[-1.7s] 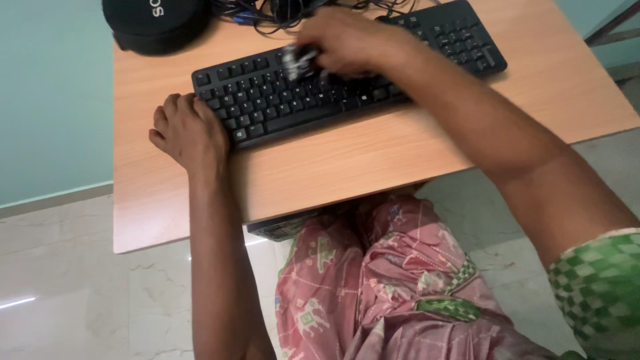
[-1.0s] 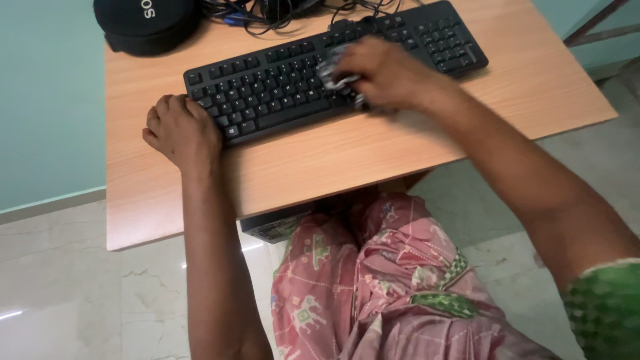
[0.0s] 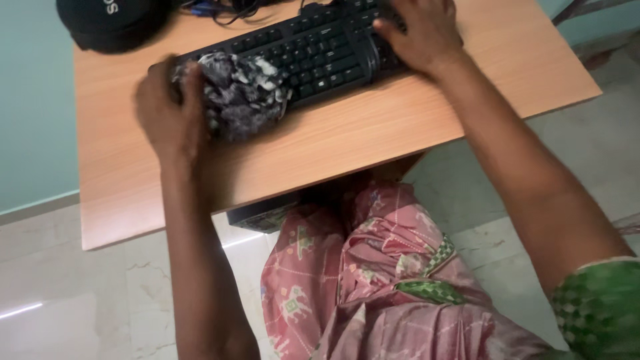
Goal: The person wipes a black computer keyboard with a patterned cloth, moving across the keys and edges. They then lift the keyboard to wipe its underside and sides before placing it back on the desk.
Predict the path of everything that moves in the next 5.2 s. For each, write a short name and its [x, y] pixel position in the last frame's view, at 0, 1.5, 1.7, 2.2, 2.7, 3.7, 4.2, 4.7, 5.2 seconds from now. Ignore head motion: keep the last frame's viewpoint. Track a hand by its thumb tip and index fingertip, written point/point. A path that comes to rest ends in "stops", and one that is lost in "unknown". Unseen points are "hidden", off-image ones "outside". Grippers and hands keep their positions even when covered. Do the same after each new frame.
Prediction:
black and white patterned cloth: [236, 93] [213, 90] [301, 68] [178, 113] [310, 100] [252, 77] [276, 77] [166, 82] [207, 87]
left hand: [193, 67]/[171, 56] [199, 89]/[190, 60] [287, 67]/[289, 23] [168, 115]/[166, 103] [289, 115]/[296, 80] [231, 77]/[236, 49] [261, 66]/[269, 40] [156, 70]/[160, 55] [189, 68]/[196, 44]

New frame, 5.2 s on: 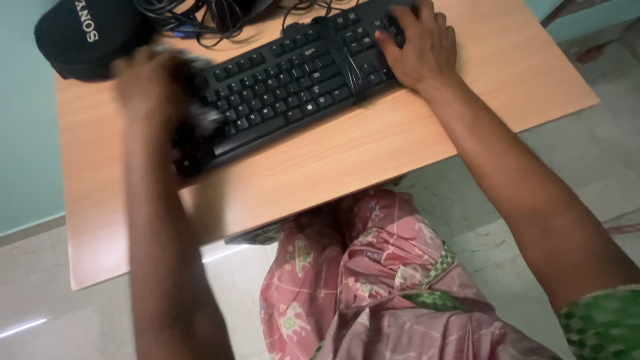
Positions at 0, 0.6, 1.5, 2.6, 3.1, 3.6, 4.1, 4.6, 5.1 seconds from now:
black and white patterned cloth: [190, 102] [161, 181] [186, 175] [234, 140] [289, 108] [169, 113] [310, 71] [223, 110] [208, 120]
left hand: [171, 85]/[177, 60] [155, 172]/[137, 156] [195, 182]/[170, 160] [217, 157]/[221, 125] [273, 109]/[294, 80] [146, 106]/[149, 76] [305, 61]/[326, 46] [213, 96]/[204, 71] [112, 93]/[129, 78]
right hand: [379, 38]/[394, 10] [379, 35]/[393, 10] [382, 33]/[394, 15] [381, 37]/[393, 8] [379, 36]/[392, 7] [378, 37]/[392, 8] [379, 36]/[395, 6] [366, 32]/outside [216, 166]/[187, 116]

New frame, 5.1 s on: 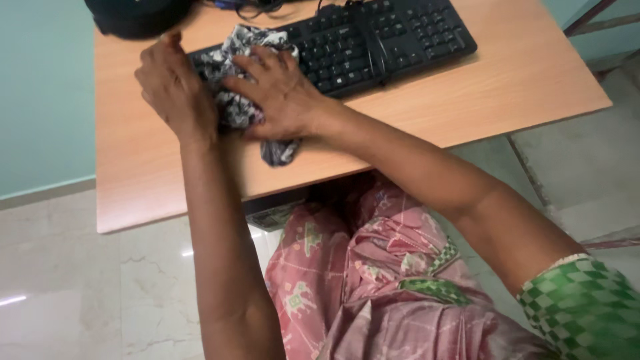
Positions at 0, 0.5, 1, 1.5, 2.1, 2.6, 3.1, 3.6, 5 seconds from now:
black and white patterned cloth: [248, 85] [268, 65] [344, 48] [295, 87] [246, 86] [298, 57] [273, 67] [323, 79] [272, 102]
left hand: [167, 43]/[179, 33] [181, 42]/[187, 53] [200, 61]/[191, 52] [191, 66]/[188, 54] [182, 66]/[178, 50] [173, 81]/[169, 76] [167, 84]/[165, 73] [175, 71]/[171, 84] [165, 75]/[165, 78]
right hand: [249, 131]/[228, 78] [257, 105]/[250, 63] [342, 53]/[331, 28] [308, 108]/[286, 81] [263, 108]/[242, 93] [286, 42]/[270, 20] [287, 81]/[258, 59] [331, 103]/[317, 85] [278, 123]/[261, 107]

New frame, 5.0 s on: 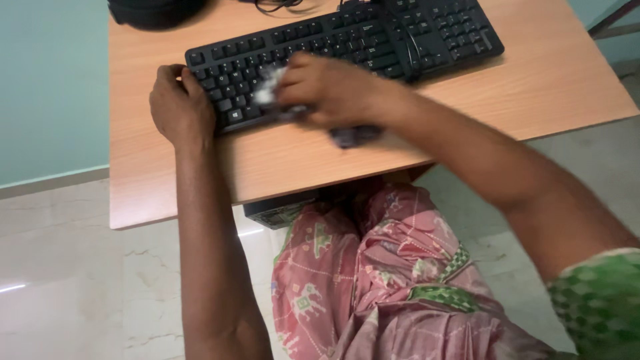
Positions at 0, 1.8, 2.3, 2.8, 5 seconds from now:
black and white patterned cloth: [290, 100] [455, 61] [443, 44] [418, 42] [490, 30]
left hand: [184, 70]/[183, 73] [195, 67]/[180, 72] [283, 37]/[261, 23] [287, 43]/[269, 27] [287, 43]/[266, 32]
right hand: [295, 121]/[280, 104] [437, 11]/outside [434, 38]/[424, 7] [428, 40]/[412, 18] outside

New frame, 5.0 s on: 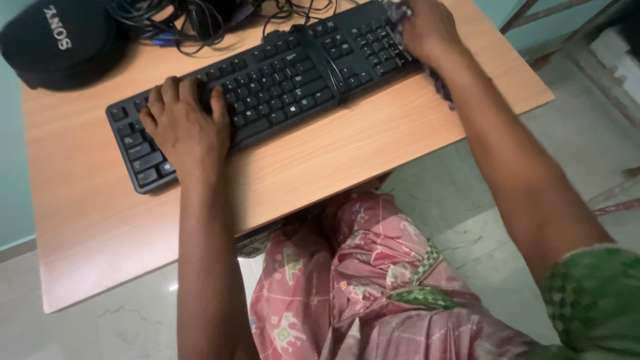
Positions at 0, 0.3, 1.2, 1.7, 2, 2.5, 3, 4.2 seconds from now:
black and white patterned cloth: [415, 45] [374, 78] [430, 91] [421, 65] [438, 66] [388, 13] [348, 23] [284, 80]
left hand: [217, 91]/[195, 83] [216, 89]/[192, 81] [217, 92]/[195, 79] [225, 90]/[200, 81] [226, 88]/[201, 80] [223, 88]/[200, 81] [222, 89]/[197, 81] [192, 91]/[186, 79]
right hand: [406, 19]/[402, 6] [360, 88]/[351, 68] [413, 70]/[411, 53] [394, 19]/[400, 7] [400, 20]/[402, 13] [323, 14]/[313, 3] [259, 21]/[252, 22] [283, 128]/[271, 109]

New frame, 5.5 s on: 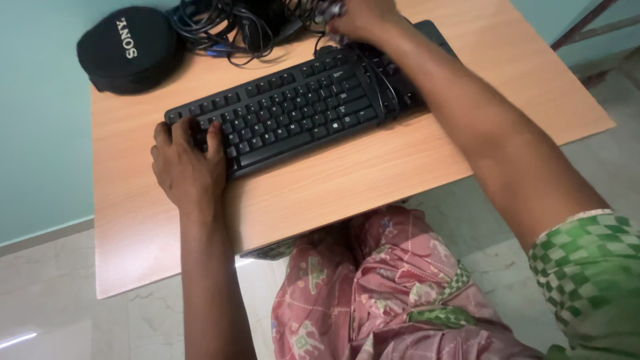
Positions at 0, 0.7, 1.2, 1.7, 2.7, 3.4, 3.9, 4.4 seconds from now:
black and white patterned cloth: [332, 14] [342, 17] [338, 31] [335, 48] [307, 94] [360, 64] [401, 101] [454, 68]
left hand: [216, 128]/[191, 123] [216, 128]/[192, 124] [214, 128]/[189, 122] [214, 126]/[192, 126] [205, 126]/[188, 124] [206, 126]/[188, 123] [205, 126]/[188, 123] [190, 126]/[172, 121]
right hand: [334, 27]/[339, 9] [336, 32]/[346, 8] [322, 21]/[323, 6] [330, 19]/[340, 20] [319, 117]/[291, 94] [387, 75]/[366, 60] [428, 123]/[402, 106] [446, 67]/[460, 36]

